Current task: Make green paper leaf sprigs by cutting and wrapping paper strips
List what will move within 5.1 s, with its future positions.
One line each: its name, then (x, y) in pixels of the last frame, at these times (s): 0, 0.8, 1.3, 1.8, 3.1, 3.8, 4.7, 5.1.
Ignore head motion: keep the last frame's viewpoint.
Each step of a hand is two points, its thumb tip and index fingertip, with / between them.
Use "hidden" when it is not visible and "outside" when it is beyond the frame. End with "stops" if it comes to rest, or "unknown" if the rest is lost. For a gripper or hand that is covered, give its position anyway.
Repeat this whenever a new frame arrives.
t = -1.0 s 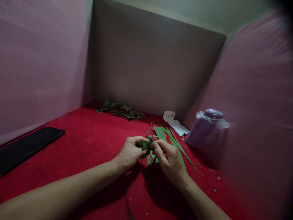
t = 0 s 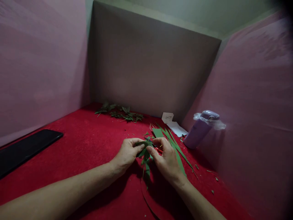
left hand: (149, 145)/(150, 146) (146, 142)/(148, 144) (147, 147)/(150, 146) (144, 148)/(146, 152) (149, 148)/(145, 154) (146, 148)/(143, 154) (147, 146)/(144, 152) (148, 148)/(144, 155)
right hand: (149, 147)/(153, 147) (147, 148)/(150, 149) (149, 146)/(153, 149) (148, 147)/(152, 148) (146, 148)/(148, 148) (145, 151)/(147, 155) (145, 150)/(147, 156) (145, 151)/(149, 158)

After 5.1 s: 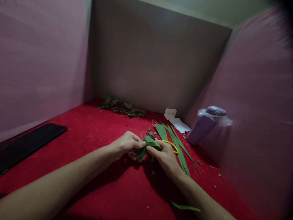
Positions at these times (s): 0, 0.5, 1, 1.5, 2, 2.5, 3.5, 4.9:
left hand: (151, 143)/(147, 150) (150, 143)/(146, 150) (148, 149)/(142, 154) (151, 144)/(147, 147) (147, 138)/(143, 144) (144, 137)/(143, 143) (147, 134)/(143, 141) (147, 141)/(147, 146)
right hand: (147, 146)/(151, 153) (149, 144)/(151, 149) (148, 147)/(149, 149) (150, 143)/(151, 148) (160, 133)/(151, 142) (162, 135)/(153, 139) (155, 142)/(153, 137) (151, 144)/(151, 149)

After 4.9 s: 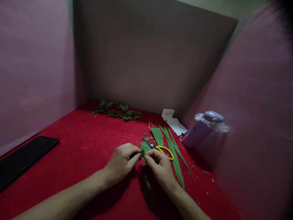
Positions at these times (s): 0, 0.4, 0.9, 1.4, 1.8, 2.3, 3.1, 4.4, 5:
green woven leaf sprig: (142, 155) (142, 155) (141, 159) (140, 161) (141, 157) (140, 156) (141, 157) (140, 154) (141, 157)
left hand: (141, 154)/(141, 158) (141, 155)/(142, 158) (145, 156)/(141, 160) (143, 160)/(144, 163) (142, 160)/(143, 162) (142, 158)/(141, 160) (144, 160)/(142, 162) (140, 150)/(137, 155) (143, 157)/(140, 160)
right hand: (145, 156)/(145, 161) (145, 155)/(147, 161) (146, 155)/(148, 162) (145, 154)/(147, 162) (145, 154)/(145, 159) (143, 155)/(145, 160) (143, 155)/(147, 161) (147, 156)/(147, 155) (147, 154)/(147, 156)

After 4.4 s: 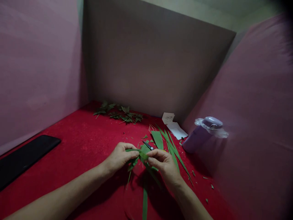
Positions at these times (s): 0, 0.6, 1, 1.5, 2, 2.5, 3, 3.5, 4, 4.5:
left hand: (141, 152)/(138, 157) (144, 159)/(141, 162) (142, 157)/(139, 161) (139, 151)/(135, 155) (138, 148)/(134, 152) (142, 152)/(140, 155) (144, 157)/(141, 160) (144, 156)/(140, 158) stops
right hand: (148, 158)/(147, 157) (148, 156)/(147, 158) (147, 159)/(144, 156) (155, 156)/(151, 148) (154, 156)/(150, 156) (152, 155)/(149, 155) (153, 158)/(152, 157) (155, 157)/(150, 155) (155, 156)/(151, 155) (152, 155)/(150, 154)

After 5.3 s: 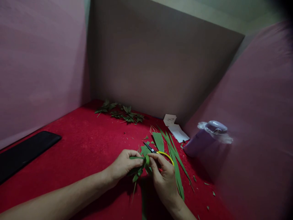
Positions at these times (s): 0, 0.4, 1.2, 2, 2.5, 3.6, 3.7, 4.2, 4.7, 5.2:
left hand: (147, 160)/(142, 164) (145, 158)/(141, 162) (147, 159)/(142, 163) (146, 159)/(141, 163) (147, 163)/(143, 166) (143, 164)/(147, 168) (142, 163)/(147, 168) (142, 162)/(146, 165) (147, 162)/(148, 166) (147, 164)/(146, 168)
right hand: (151, 159)/(147, 158) (148, 162)/(144, 157) (149, 158)/(147, 161) (150, 156)/(152, 162) (149, 158)/(152, 164) (150, 156)/(151, 164) (150, 155)/(151, 164) (150, 157)/(151, 166) (151, 155)/(151, 164) (150, 160)/(148, 149)

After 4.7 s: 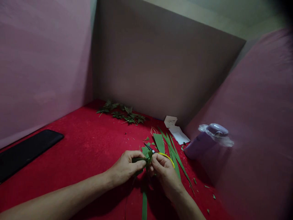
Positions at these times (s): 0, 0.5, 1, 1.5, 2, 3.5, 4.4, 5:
left hand: (149, 163)/(149, 167) (149, 165)/(147, 169) (150, 168)/(147, 170) (150, 169)/(147, 170) (149, 166)/(147, 170) (147, 168)/(145, 170) (147, 169)/(147, 173) (148, 169)/(148, 174)
right hand: (152, 156)/(153, 164) (151, 161)/(149, 150) (153, 162)/(150, 155) (152, 162)/(149, 155) (152, 159)/(150, 154) (152, 158)/(151, 155) (151, 160)/(153, 157) (151, 159)/(150, 156)

